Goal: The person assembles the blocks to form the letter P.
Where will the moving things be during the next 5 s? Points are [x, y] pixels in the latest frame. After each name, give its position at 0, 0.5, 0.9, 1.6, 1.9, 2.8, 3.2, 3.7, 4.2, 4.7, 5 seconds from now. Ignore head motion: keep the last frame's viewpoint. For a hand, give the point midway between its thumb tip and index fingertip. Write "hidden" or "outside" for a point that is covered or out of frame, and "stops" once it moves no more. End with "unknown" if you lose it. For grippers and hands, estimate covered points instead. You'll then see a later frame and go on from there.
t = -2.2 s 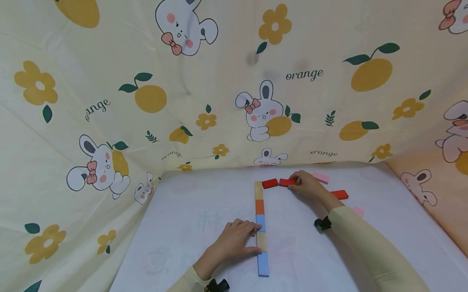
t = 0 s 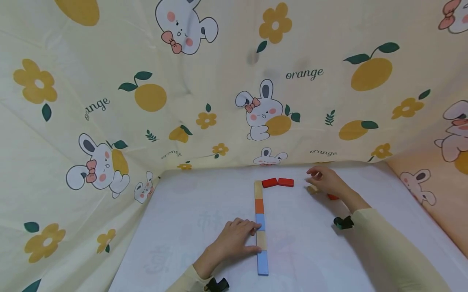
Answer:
natural wood block: [312, 189] [312, 189] [316, 188] [313, 188] [309, 188] [300, 191] stops
right hand: [311, 178] [320, 183] [322, 189] [316, 189] [311, 188] [303, 191] [303, 191] [302, 191] [302, 192] [306, 188] [316, 187]

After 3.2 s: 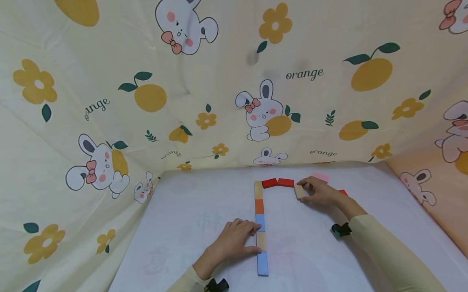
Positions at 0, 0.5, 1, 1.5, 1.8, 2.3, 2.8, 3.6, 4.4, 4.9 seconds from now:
small pink square block: hidden hidden hidden hidden [355, 213] hidden hidden [358, 212] [345, 208] [328, 202]
right hand: [303, 191] [302, 192] [302, 192] [306, 189] [316, 187] [336, 195] [351, 205] [362, 213] [350, 209] [332, 203]

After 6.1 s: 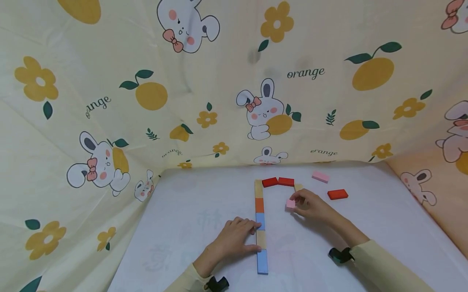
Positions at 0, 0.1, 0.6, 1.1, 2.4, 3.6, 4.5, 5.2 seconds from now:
small pink square block: [291, 204] [288, 206] [277, 208] [271, 209] stops
right hand: [296, 205] [293, 206] [282, 208] [276, 210] [273, 211] [322, 198] [340, 194] [341, 195]

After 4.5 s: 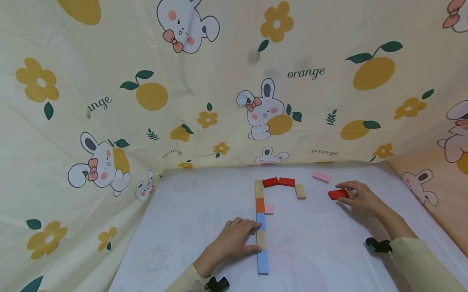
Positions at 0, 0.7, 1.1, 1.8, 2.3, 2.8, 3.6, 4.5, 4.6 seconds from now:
red rectangular block: [339, 195] [339, 195] [339, 195] [326, 196] [314, 196] [302, 202] [288, 209] [282, 209] [282, 209]
right hand: [341, 194] [342, 195] [342, 196] [329, 198] [317, 197] [306, 203] [291, 209] [285, 210] [285, 211]

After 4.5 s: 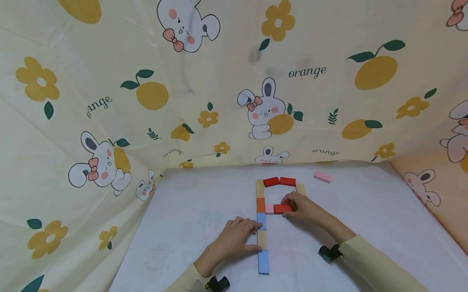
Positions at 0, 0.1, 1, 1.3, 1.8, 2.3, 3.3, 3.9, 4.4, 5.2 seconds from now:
right hand: [286, 210] [285, 210] [285, 211] [285, 211] [301, 195] [318, 182] [324, 177] [324, 178] stops

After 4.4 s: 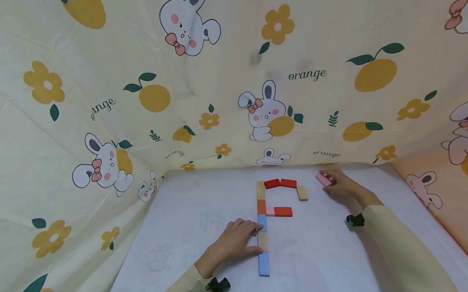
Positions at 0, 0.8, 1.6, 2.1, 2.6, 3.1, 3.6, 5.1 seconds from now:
pink rectangular block: [324, 179] [325, 182] [325, 189] [318, 196] [309, 203] [304, 207] stops
right hand: [325, 180] [327, 182] [328, 189] [321, 197] [312, 206] [307, 209] stops

